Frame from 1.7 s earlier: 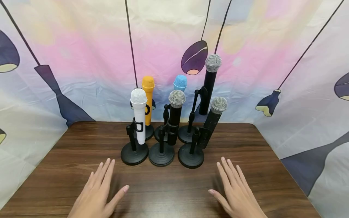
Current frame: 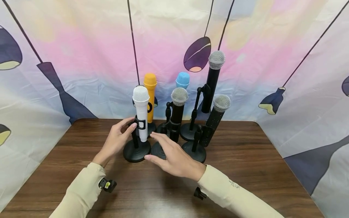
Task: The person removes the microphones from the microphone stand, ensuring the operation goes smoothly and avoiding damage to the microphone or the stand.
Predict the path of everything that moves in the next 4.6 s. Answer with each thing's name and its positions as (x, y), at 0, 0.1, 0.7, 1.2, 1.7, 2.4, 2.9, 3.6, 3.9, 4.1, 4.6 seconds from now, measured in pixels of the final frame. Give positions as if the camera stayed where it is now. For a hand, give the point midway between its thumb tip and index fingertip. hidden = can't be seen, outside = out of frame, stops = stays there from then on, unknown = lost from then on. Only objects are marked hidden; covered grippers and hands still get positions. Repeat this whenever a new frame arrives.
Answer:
white microphone: (142, 113) (142, 113) (141, 115) (142, 121) (145, 130) (152, 137) (165, 142) (184, 144) stops
black microphone stand with squarish clip: (136, 142) (136, 142) (135, 144) (135, 150) (137, 159) (142, 166) (152, 172) (166, 175) (168, 175) stops
left hand: (131, 120) (131, 121) (130, 123) (129, 130) (132, 141) (140, 149) (151, 154) (169, 158) (172, 158) stops
right hand: (143, 145) (143, 142) (144, 136) (142, 132) (137, 134) (143, 142) (156, 146) (174, 150) (177, 150) stops

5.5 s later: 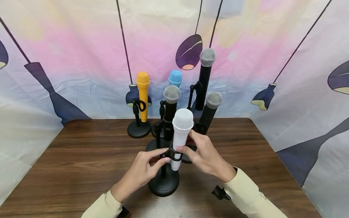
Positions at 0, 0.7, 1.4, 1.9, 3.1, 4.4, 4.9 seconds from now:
white microphone: (180, 138) (181, 137) (180, 135) (181, 133) (182, 127) (184, 119) (204, 104)
right hand: (172, 142) (171, 142) (172, 142) (171, 143) (172, 140) (172, 134) (185, 119)

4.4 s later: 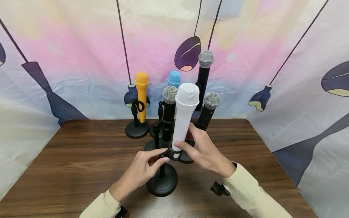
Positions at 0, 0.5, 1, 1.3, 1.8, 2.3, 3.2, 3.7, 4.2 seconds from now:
white microphone: (183, 119) (202, 104) (217, 114) (222, 122) (229, 127) (221, 133) (217, 144) stops
black microphone stand with squarish clip: (162, 173) (162, 173) (163, 173) (157, 173) (141, 171) (127, 167) (108, 156) (101, 150) (99, 145)
left hand: (165, 155) (165, 155) (162, 156) (153, 155) (135, 154) (118, 149) (96, 137) (89, 131) (86, 125)
right hand: (171, 134) (184, 119) (201, 128) (209, 134) (218, 137) (217, 138) (213, 146) (212, 148) (212, 149)

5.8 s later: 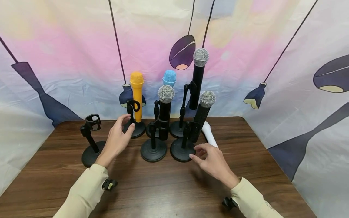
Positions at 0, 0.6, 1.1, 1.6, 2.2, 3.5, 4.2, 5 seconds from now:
orange microphone: (137, 96) (137, 96) (137, 96) (136, 99) (133, 106) (129, 119) (131, 128) (131, 135)
black microphone stand with round ring clip: (133, 122) (134, 122) (134, 122) (132, 125) (130, 133) (125, 148) (126, 157) (127, 164)
left hand: (128, 118) (122, 109) (125, 107) (125, 112) (123, 122) (119, 138) (120, 148) (121, 151)
right hand: (188, 154) (175, 164) (173, 164) (170, 165) (163, 165) (142, 152) (127, 137) (125, 141)

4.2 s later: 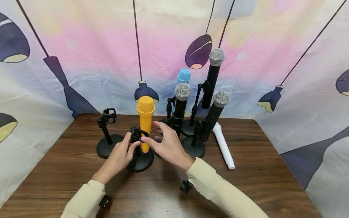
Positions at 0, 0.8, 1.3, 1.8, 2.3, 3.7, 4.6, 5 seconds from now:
orange microphone: (146, 123) (148, 129) (151, 133) (157, 137) (163, 138) (170, 135) (171, 131) (172, 128)
black microphone stand with round ring clip: (139, 151) (140, 157) (141, 161) (146, 165) (151, 167) (156, 168) stops
left hand: (134, 141) (135, 144) (140, 140) (145, 147) (152, 148) (158, 149) stops
right hand: (142, 131) (139, 134) (143, 138) (149, 142) (156, 143) (161, 138) stops

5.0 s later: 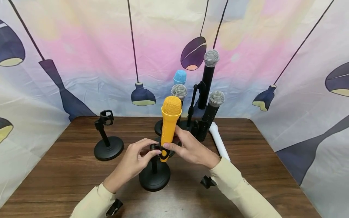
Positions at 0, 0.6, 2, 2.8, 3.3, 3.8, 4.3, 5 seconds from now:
orange microphone: (169, 128) (168, 127) (172, 119) (186, 108) (198, 107) (209, 112) (220, 119) (228, 125)
black microphone stand with round ring clip: (154, 168) (154, 168) (154, 168) (154, 168) (142, 169) (126, 171) (115, 172) (101, 170)
left hand: (156, 150) (156, 150) (156, 150) (154, 150) (139, 147) (119, 149) (106, 149) (88, 146)
right hand: (158, 139) (159, 140) (163, 132) (172, 122) (186, 120) (198, 126) (210, 131) (220, 135)

